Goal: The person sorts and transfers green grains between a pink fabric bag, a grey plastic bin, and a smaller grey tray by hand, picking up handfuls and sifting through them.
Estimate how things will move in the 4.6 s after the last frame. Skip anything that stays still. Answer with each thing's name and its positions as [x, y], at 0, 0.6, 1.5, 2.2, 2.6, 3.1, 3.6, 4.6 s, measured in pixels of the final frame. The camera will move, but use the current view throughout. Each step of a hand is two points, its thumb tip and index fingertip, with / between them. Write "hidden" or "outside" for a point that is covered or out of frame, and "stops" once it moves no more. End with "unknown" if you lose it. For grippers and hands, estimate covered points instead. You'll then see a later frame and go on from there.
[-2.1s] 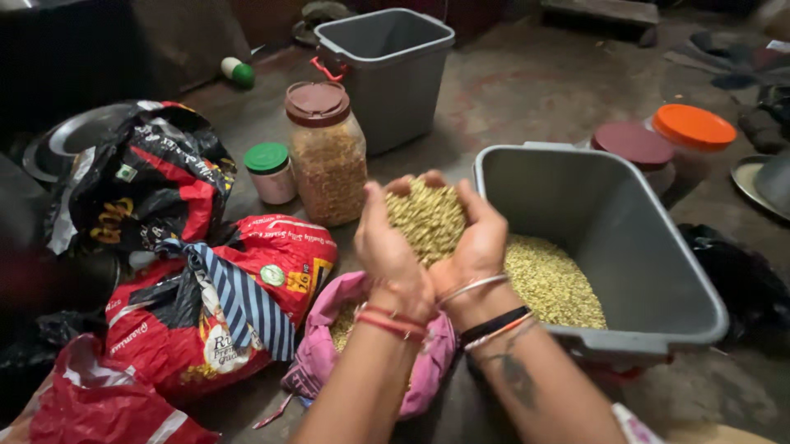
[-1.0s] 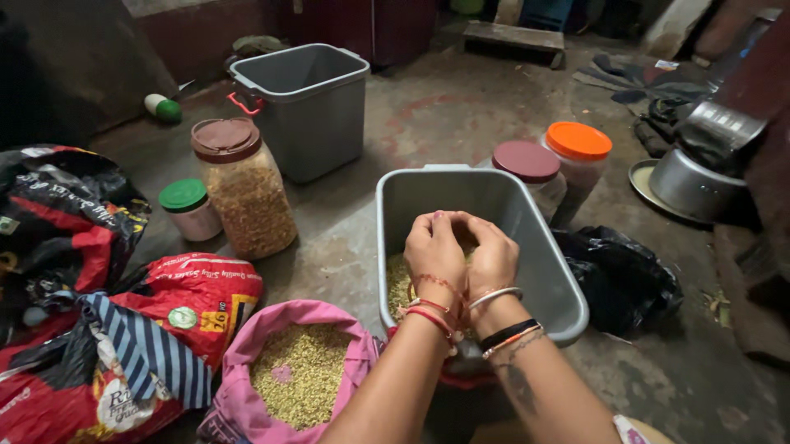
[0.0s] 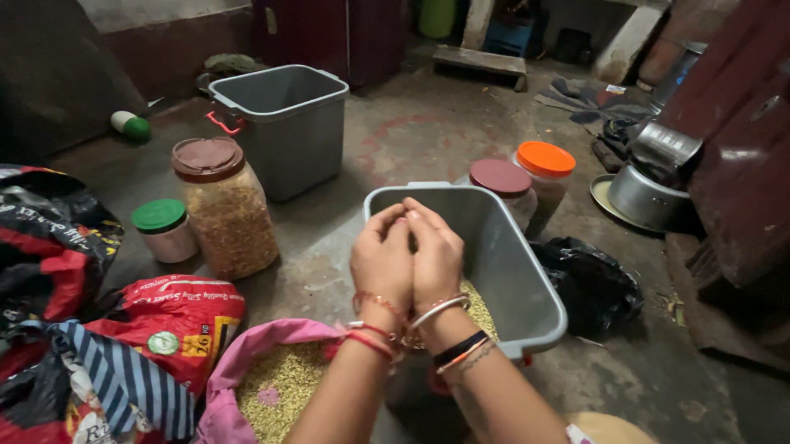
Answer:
handful of green grains: hidden hidden hidden [297, 401] [294, 400] [296, 283] [422, 257] hidden
left hand: [399, 220]/[399, 211] [269, 335]/[271, 323] [284, 369]/[280, 345] [282, 392]/[291, 385] [261, 379]/[282, 369] [239, 259]/[274, 252] [387, 231]/[401, 224] [416, 246]/[433, 261]
right hand: [416, 215]/[405, 202] [289, 324]/[294, 317] [293, 366]/[299, 343] [301, 392]/[297, 385] [314, 370]/[294, 366] [322, 248]/[291, 245] [440, 227]/[417, 221] [432, 245]/[424, 259]

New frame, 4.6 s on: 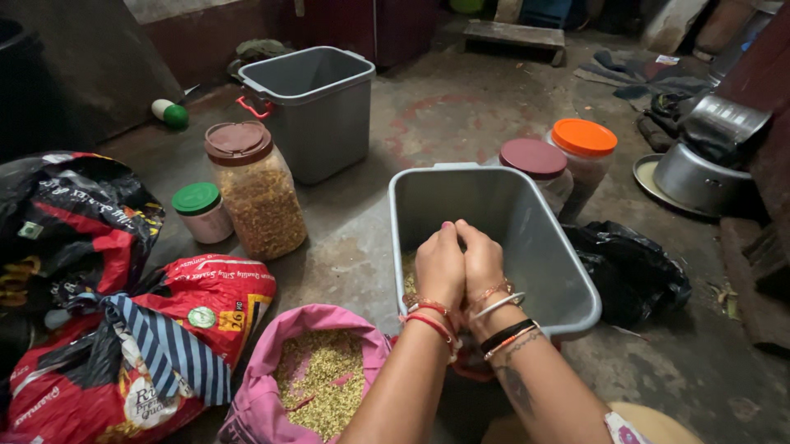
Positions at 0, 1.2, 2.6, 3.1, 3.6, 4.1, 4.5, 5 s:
pink fabric bag: [311, 377] [311, 377] [291, 360] [305, 346] stops
handful of green grains: hidden hidden hidden hidden hidden [316, 353] [305, 311] [374, 191]
left hand: [446, 224]/[463, 240] [299, 375]/[303, 346] [256, 370]/[240, 336] [298, 333]/[292, 311] [300, 341]/[295, 335] [281, 339]/[307, 331] [261, 296]/[289, 290] [314, 165]/[353, 157]
right hand: [462, 223]/[454, 237] [328, 366]/[326, 350] [329, 329]/[327, 307] [311, 338]/[314, 314] [333, 338]/[352, 334] [334, 323]/[313, 323] [330, 278]/[305, 278] [406, 153]/[373, 147]

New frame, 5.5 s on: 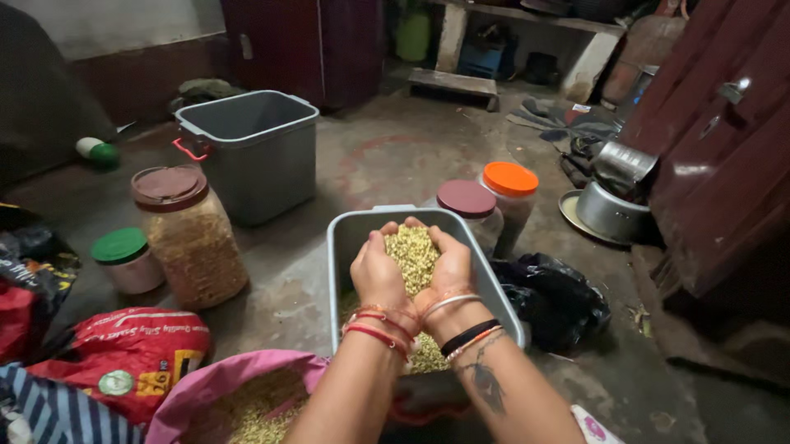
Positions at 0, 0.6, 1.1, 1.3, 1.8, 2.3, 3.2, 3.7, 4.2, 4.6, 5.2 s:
handful of green grains: [412, 255] [422, 272] hidden hidden hidden hidden hidden hidden hidden hidden hidden
handful of green grains: hidden hidden hidden hidden hidden hidden hidden hidden [252, 428] [221, 402] [268, 267]
left hand: [372, 233]/[395, 227] [394, 239]/[407, 238] [402, 238]/[423, 243] [402, 237]/[421, 239] [313, 230]/[327, 222] [218, 355]/[234, 349] [254, 404]/[251, 392] [241, 413]/[238, 399] [231, 408]/[242, 397] [189, 388]/[206, 375] [224, 244]/[238, 236]
right hand: [432, 226]/[409, 223] [436, 239]/[416, 236] [426, 236]/[408, 243] [418, 233]/[403, 242] [332, 227]/[313, 235] [234, 351]/[226, 352] [255, 400]/[267, 389] [265, 405]/[267, 394] [273, 393]/[247, 388] [256, 362]/[232, 366] [318, 230]/[289, 225]

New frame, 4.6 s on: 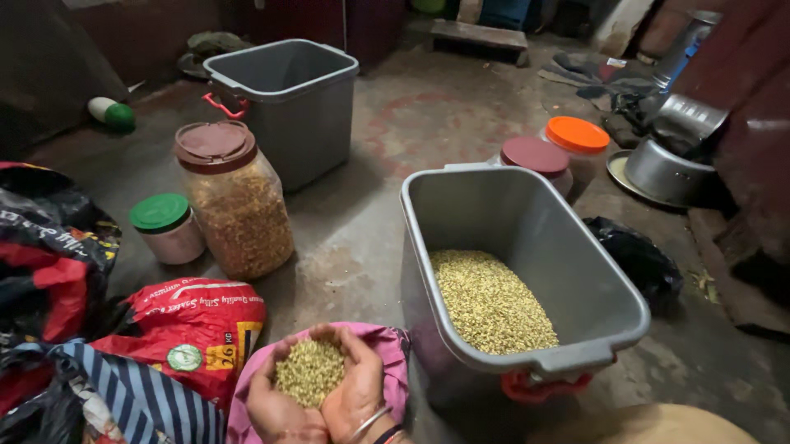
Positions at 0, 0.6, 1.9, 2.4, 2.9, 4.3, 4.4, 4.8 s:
pink fabric bag: [321, 388] [321, 388] [321, 388] [321, 388] [315, 404] [326, 389] stops
handful of green grains: [310, 371] [377, 222] hidden hidden hidden hidden hidden hidden
left hand: [271, 357]/[286, 344] [324, 197]/[340, 187] [395, 191]/[397, 168] [315, 384]/[315, 367] outside/[304, 443] [318, 357]/[294, 349] [319, 351]/[304, 346] [296, 348]/[317, 341]
right hand: [343, 329]/[320, 333] [433, 178]/[403, 172] [414, 177]/[398, 167] [325, 381]/[323, 368] outside/[360, 430] [327, 344]/[346, 333] [330, 344]/[342, 339] [346, 340]/[334, 334]

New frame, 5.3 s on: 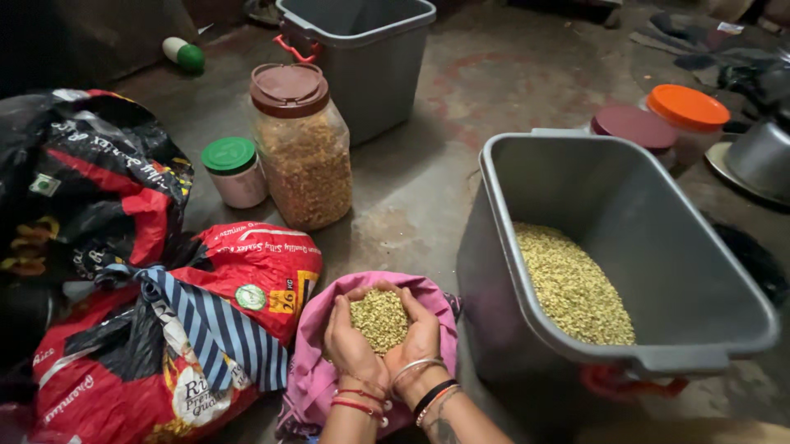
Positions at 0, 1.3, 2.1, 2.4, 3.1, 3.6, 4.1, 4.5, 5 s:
pink fabric bag: [373, 352] [373, 352] [373, 352] [372, 353] [459, 118] [629, 140] [573, 175] [695, 209] [691, 171]
handful of green grains: [379, 319] [605, 217] hidden hidden hidden hidden hidden hidden hidden
left hand: [337, 297]/[358, 291] [590, 159]/[591, 178] [367, 241]/[374, 232] [335, 322]/[338, 312] [357, 115]/[344, 70] [731, 89]/[742, 33] [525, 135]/[452, 147] [627, 114]/[590, 130] [569, 127]/[561, 113]
right hand: [405, 289]/[384, 285] [634, 160]/[601, 163] [402, 235]/[410, 217] [413, 319]/[425, 305] [545, 51]/[533, 33] [673, 85]/[619, 118] [645, 130]/[636, 129] [726, 117]/[671, 84] [762, 76]/[735, 73]

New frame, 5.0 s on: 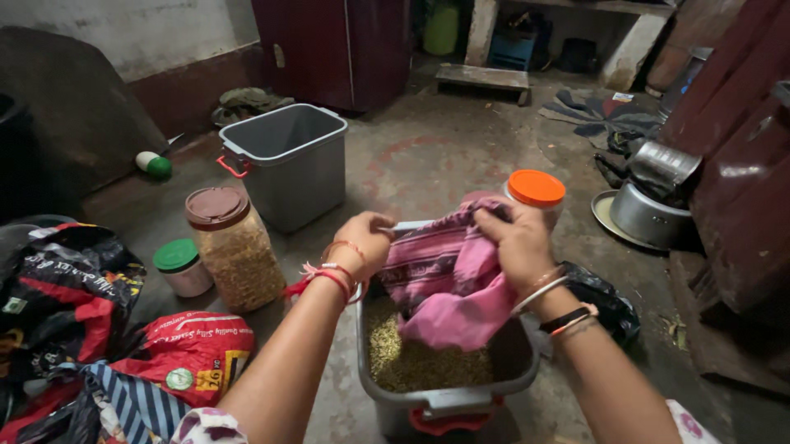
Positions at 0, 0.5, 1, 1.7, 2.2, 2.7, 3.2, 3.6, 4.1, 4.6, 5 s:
pink fabric bag: [447, 274] [457, 286] [441, 280] [465, 286] [460, 286] [447, 275] [449, 259] [456, 265] [459, 263] [543, 244] [490, 211]
left hand: [389, 236]/[390, 223] [383, 253]/[390, 246] [402, 208]/[395, 196] [396, 231]/[384, 222] [391, 237]/[375, 231] [394, 223]/[399, 234] [369, 206]/[391, 223] [355, 231]/[379, 231] [392, 255]/[396, 254] [457, 250]/[463, 270] [441, 253]/[428, 234]
right hand: [476, 212]/[467, 207] [518, 220]/[510, 208] [476, 306]/[489, 275] [524, 247]/[527, 248] [527, 225]/[517, 221] [492, 253]/[500, 225] [486, 228]/[492, 214] [482, 216]/[486, 200] [504, 206]/[504, 192] [569, 225]/[547, 214] [527, 242]/[500, 246]

